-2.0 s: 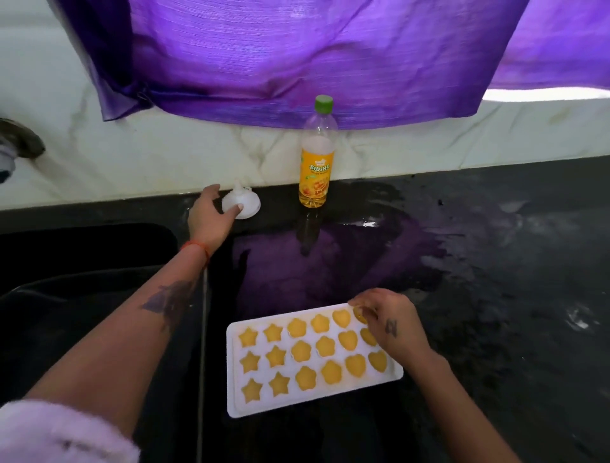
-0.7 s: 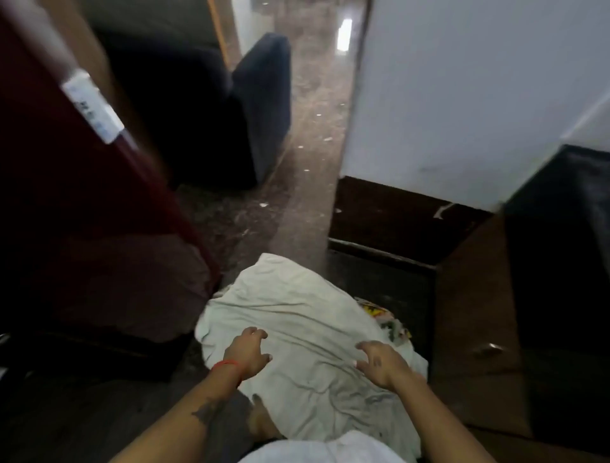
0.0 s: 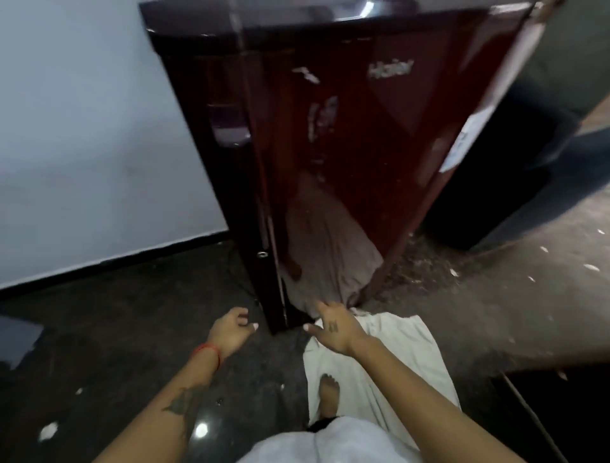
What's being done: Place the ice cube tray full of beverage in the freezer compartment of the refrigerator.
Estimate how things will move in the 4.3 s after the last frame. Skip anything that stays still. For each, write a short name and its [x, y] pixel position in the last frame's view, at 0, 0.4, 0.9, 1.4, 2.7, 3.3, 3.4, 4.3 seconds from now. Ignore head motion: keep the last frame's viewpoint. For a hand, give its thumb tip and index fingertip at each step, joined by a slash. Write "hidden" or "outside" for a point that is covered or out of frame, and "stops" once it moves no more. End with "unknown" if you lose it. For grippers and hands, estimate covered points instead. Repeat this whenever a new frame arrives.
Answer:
maroon refrigerator door: [334, 162] [334, 162] [341, 154] [357, 182] [575, 257] [604, 204] outside outside
left hand: [257, 328]/[248, 315] [226, 291]/[220, 285] [252, 231]/[229, 201] [281, 295]/[260, 254] [609, 383]/[605, 298] outside outside outside
right hand: [305, 323]/[308, 295] [234, 218]/[255, 194] [243, 226]/[260, 212] [298, 283]/[309, 283] outside outside outside outside

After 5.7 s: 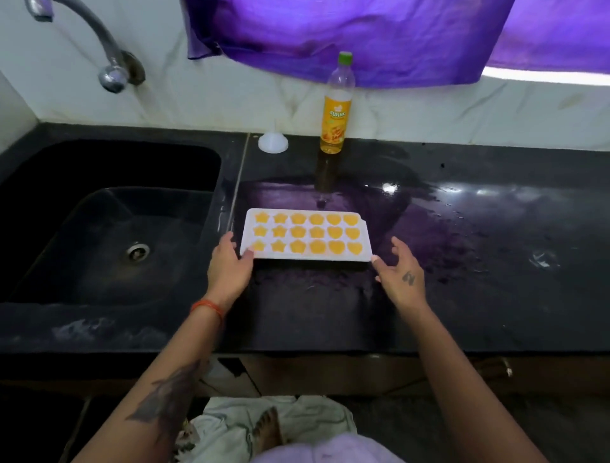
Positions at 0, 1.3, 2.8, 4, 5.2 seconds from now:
white ice cube tray: [306, 235] [202, 316] hidden hidden hidden
left hand: [250, 247]/[231, 231] [122, 396]/[124, 382] unknown
right hand: [374, 257]/[393, 237] [280, 282]/[271, 274] unknown

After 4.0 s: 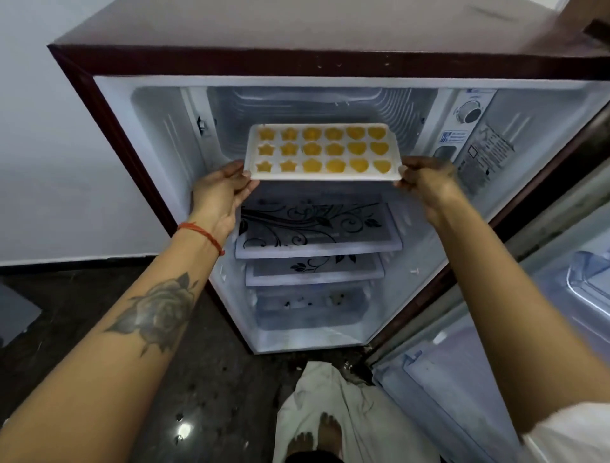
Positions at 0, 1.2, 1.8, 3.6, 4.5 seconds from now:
white ice cube tray: [322, 152] [314, 131] [311, 136] [311, 136] hidden
maroon refrigerator door: [524, 325] [524, 325] [524, 325] hidden [309, 349]
left hand: [249, 177]/[246, 165] [268, 151]/[247, 144] [469, 388]/[479, 350] outside [172, 369]/[147, 311]
right hand: [399, 169]/[396, 161] [393, 142]/[384, 138] [542, 417]/[543, 387] unknown

